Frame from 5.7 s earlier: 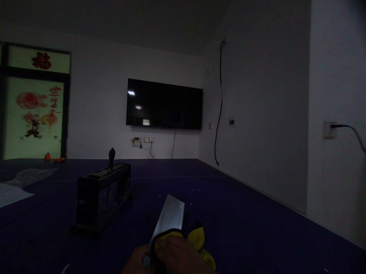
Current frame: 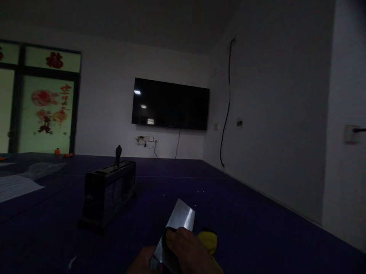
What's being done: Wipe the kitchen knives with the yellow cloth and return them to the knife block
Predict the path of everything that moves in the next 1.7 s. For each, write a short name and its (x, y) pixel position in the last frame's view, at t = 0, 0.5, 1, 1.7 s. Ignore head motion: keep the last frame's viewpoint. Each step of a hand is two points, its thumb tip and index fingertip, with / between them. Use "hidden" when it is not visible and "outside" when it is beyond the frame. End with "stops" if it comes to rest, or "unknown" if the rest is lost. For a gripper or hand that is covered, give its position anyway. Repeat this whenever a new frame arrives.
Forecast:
yellow cloth with dark edging: (201, 244) (198, 246) (199, 247) (208, 239)
right hand: (171, 250)/(163, 243) (163, 266)/(159, 260) (164, 260)/(159, 254) (184, 229)/(173, 221)

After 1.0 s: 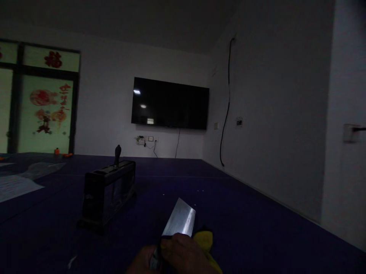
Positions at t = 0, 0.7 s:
yellow cloth with dark edging: (199, 246) (208, 238)
right hand: (164, 259)/(159, 253) (184, 228)/(173, 221)

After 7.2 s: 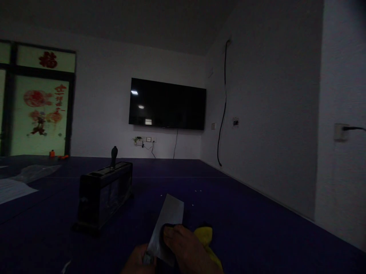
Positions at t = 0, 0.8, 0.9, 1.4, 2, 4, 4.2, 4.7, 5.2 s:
steel cleaver: (164, 231) (161, 227) (159, 226) (157, 225) (159, 226) (166, 228) (160, 225) (163, 227) (169, 233)
left hand: (157, 273)/(154, 267) (154, 267)/(154, 259) (152, 265)/(152, 259) (150, 263)/(151, 257) (151, 266)/(152, 258) (159, 271)/(161, 263) (156, 267)/(155, 261) (155, 270)/(154, 263) (164, 273)/(157, 269)
right hand: (168, 247)/(160, 239) (157, 263)/(154, 259) (159, 262)/(154, 257) (160, 260)/(155, 256) (160, 261)/(157, 259) (155, 260)/(151, 250) (157, 259)/(153, 250) (159, 257)/(155, 249) (161, 253)/(156, 242)

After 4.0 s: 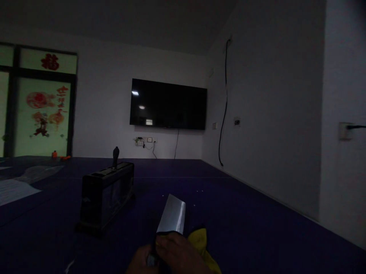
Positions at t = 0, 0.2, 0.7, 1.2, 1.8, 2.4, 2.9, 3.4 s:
steel cleaver: (168, 228) (162, 225) (165, 228) (171, 233) (159, 224) (165, 230) stops
yellow cloth with dark edging: (194, 244) (195, 244) (198, 245) (199, 244) (201, 244) stops
left hand: (162, 271)/(163, 263) (158, 268)/(157, 261) (158, 270)/(156, 263) (166, 273)/(159, 269) (154, 264)/(153, 258) (159, 273)/(156, 268) unknown
right hand: (157, 260)/(153, 250) (159, 259)/(155, 251) (161, 257)/(157, 249) (163, 253)/(158, 242) (167, 253)/(163, 252) (171, 247)/(163, 239) (171, 245)/(161, 231) (176, 241)/(164, 229)

